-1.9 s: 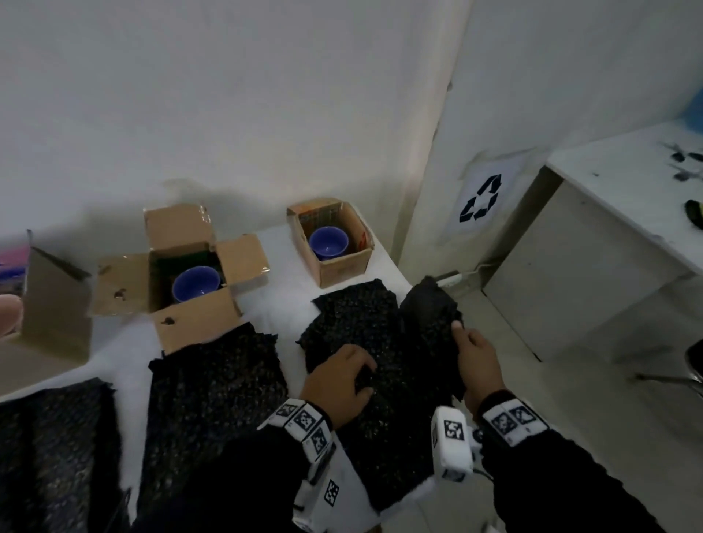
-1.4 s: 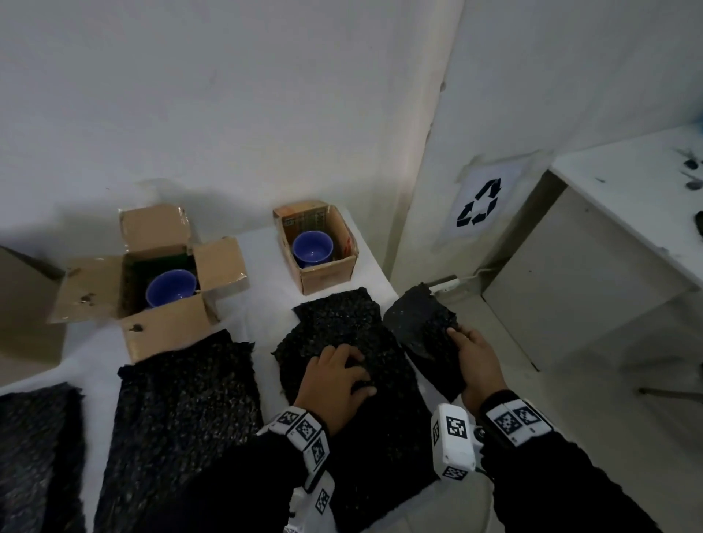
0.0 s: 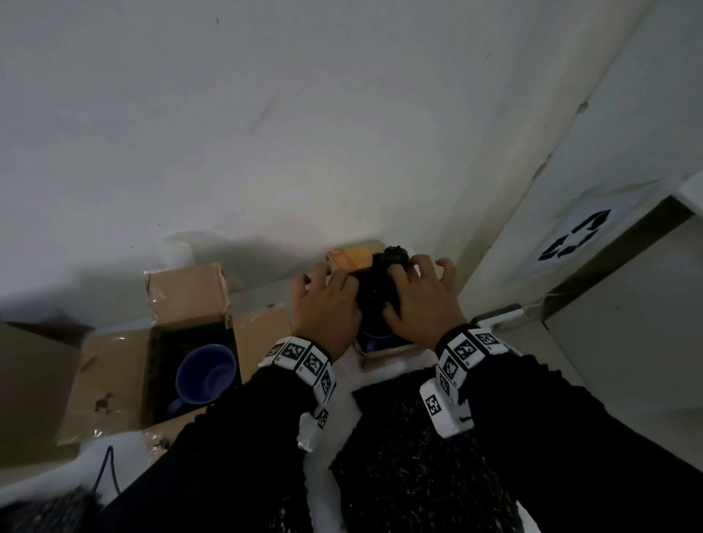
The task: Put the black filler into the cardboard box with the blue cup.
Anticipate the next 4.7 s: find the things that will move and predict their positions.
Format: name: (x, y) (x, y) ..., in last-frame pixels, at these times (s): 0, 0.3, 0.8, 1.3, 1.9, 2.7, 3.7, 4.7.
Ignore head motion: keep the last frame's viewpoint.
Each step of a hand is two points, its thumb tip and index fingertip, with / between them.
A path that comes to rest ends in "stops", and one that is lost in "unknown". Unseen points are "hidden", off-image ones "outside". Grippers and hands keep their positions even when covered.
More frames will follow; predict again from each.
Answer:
small black bubble wrap piece: hidden hidden hidden hidden (434, 469) (520, 452) (404, 474) (391, 349)
left hand: (352, 307)/(346, 295) (353, 302)/(351, 297) (354, 285)/(344, 287) (368, 303)/(348, 302) (375, 405)/(367, 373) outside/(441, 504) (370, 465)/(379, 450) (388, 356)/(370, 363)
right hand: (388, 306)/(399, 282) (388, 308)/(401, 299) (389, 295)/(403, 298) (389, 305)/(400, 300) (412, 492)/(427, 445) (499, 480)/(527, 425) (404, 528)/(407, 466) (406, 340)/(403, 340)

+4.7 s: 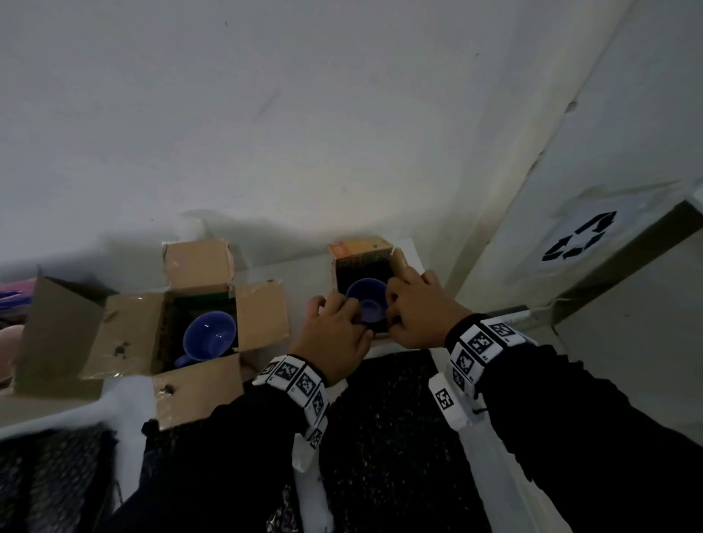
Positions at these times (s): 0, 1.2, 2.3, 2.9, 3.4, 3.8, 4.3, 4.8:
small black bubble wrap piece: hidden hidden (362, 451) (387, 388) (381, 283) (348, 295) (344, 293) (353, 294)
left hand: (371, 332)/(356, 339) (362, 360)/(371, 332) (361, 477)/(345, 433) (347, 386)/(342, 371) (349, 336)/(357, 318) (362, 342)/(352, 334) (352, 354)/(346, 337) (347, 346)/(345, 327)
right hand: (390, 319)/(390, 320) (407, 341)/(404, 338) (393, 449)/(406, 454) (395, 404)/(400, 386) (404, 274)/(392, 264) (354, 280)/(345, 278) (349, 292)/(342, 289) (371, 303)/(342, 283)

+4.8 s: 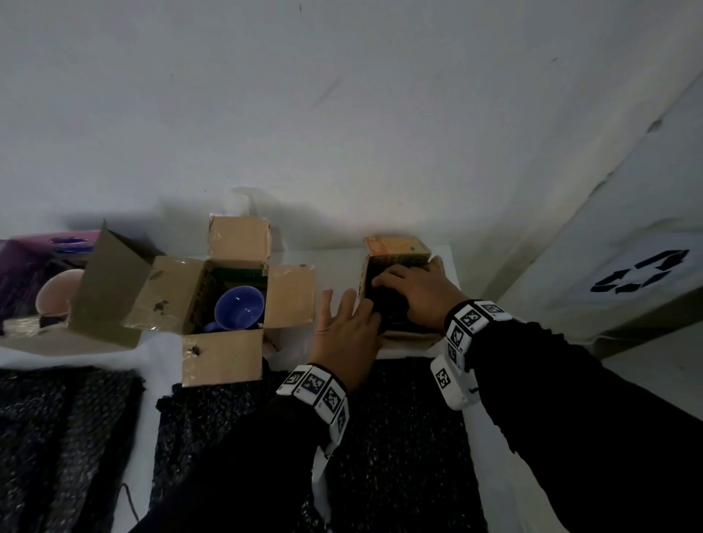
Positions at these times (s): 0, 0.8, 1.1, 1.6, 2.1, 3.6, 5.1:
small black bubble wrap piece: hidden hidden hidden hidden hidden (399, 427) (404, 324)
left hand: (368, 341)/(369, 322) (365, 355)/(364, 332) (366, 359)/(365, 332) (365, 349)/(363, 319) (370, 353)/(367, 326) (373, 434)/(391, 406) (373, 325)/(389, 321)
right hand: (398, 304)/(372, 279) (399, 305)/(378, 280) (387, 301)/(369, 288) (372, 289)/(373, 287) (386, 281)/(393, 279) (407, 459)/(400, 441) (428, 320)/(416, 318)

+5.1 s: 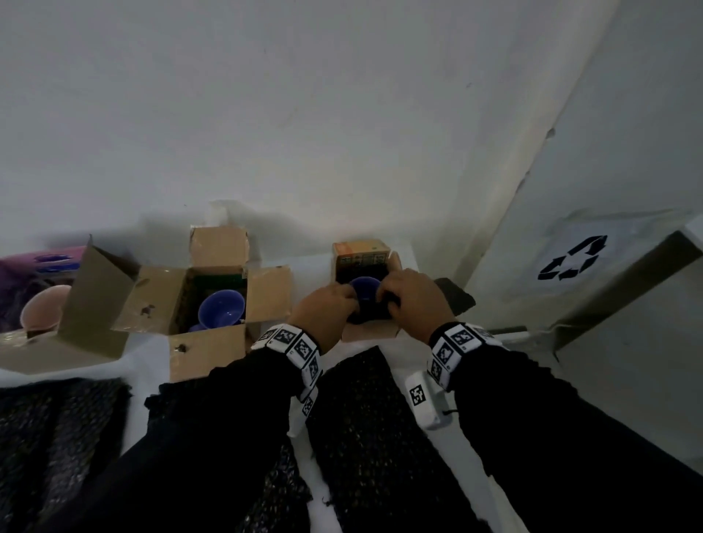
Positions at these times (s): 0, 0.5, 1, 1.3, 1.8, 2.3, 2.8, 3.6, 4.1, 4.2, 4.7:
small black bubble wrap piece: (371, 309) (368, 316) (369, 313) (387, 308) (371, 314) (369, 314) (366, 315) (354, 316) hidden hidden hidden
left hand: (344, 312)/(358, 308) (355, 311)/(345, 309) (351, 312)/(341, 319) (359, 316)/(344, 319) (360, 324)/(346, 317) (351, 320)/(356, 293) (339, 325)/(334, 323) (326, 326)/(329, 330) (321, 332)/(335, 310) (323, 333)/(329, 317) (339, 323)/(334, 309)
right hand: (391, 303)/(381, 302) (383, 314)/(391, 319) (386, 308)/(391, 290) (409, 294)/(402, 285) (387, 309)/(398, 306) (391, 309)/(389, 287) (377, 313)/(399, 319) (373, 330)/(359, 309) (369, 281)/(349, 264) (368, 284)/(344, 261) (377, 286)/(376, 274)

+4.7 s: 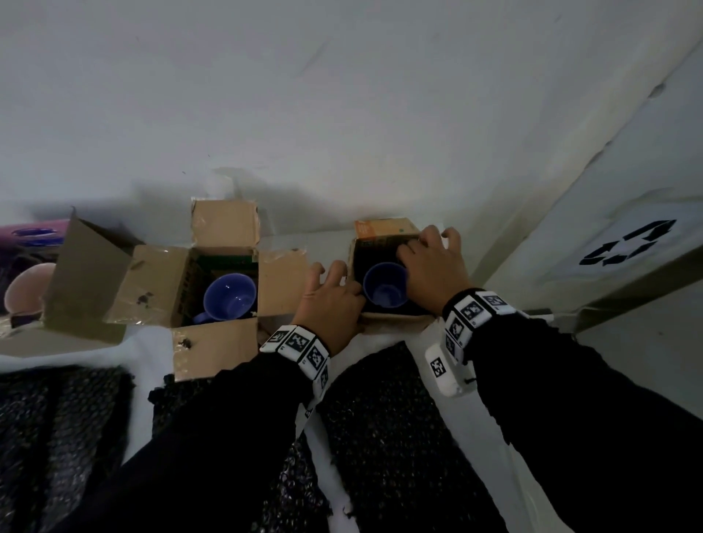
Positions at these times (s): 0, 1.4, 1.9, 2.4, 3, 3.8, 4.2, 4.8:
long black bubble wrap sheet: (404, 443) (398, 356) (427, 200) (401, 257) (391, 272) (395, 281) (393, 278) (382, 280)
left hand: (363, 317)/(357, 300) (360, 334)/(350, 323) (355, 204)/(350, 176) (367, 325)/(368, 314) (345, 327)/(366, 321) (385, 347)/(358, 348) (348, 329)/(364, 321) (372, 248)/(346, 203)
right hand: (407, 275)/(405, 260) (418, 316)/(438, 325) (487, 170)/(513, 146) (429, 329)/(427, 313) (408, 331)/(402, 324) (409, 350)/(404, 342) (399, 305)/(421, 309) (407, 266)/(399, 241)

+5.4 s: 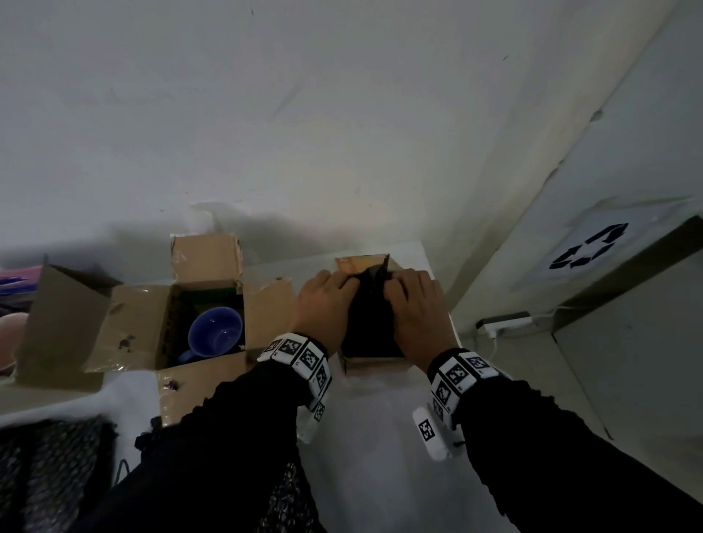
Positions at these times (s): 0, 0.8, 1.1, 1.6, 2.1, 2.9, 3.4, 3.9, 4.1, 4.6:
left hand: (344, 312)/(352, 297) (357, 312)/(343, 311) (356, 309)/(345, 311) (356, 317)/(352, 301) (369, 317)/(349, 323) (353, 373)/(342, 351) (350, 361)/(347, 356) (373, 343)/(368, 297) (376, 345)/(366, 300) (371, 358)/(361, 305)
right hand: (397, 305)/(390, 290) (377, 290)/(375, 277) (370, 297)/(373, 295) (385, 309)/(390, 304) (386, 305)/(400, 310) (411, 364)/(400, 349) (399, 367)/(395, 348) (401, 345)/(384, 292) (399, 339)/(383, 292) (390, 259)/(391, 272)

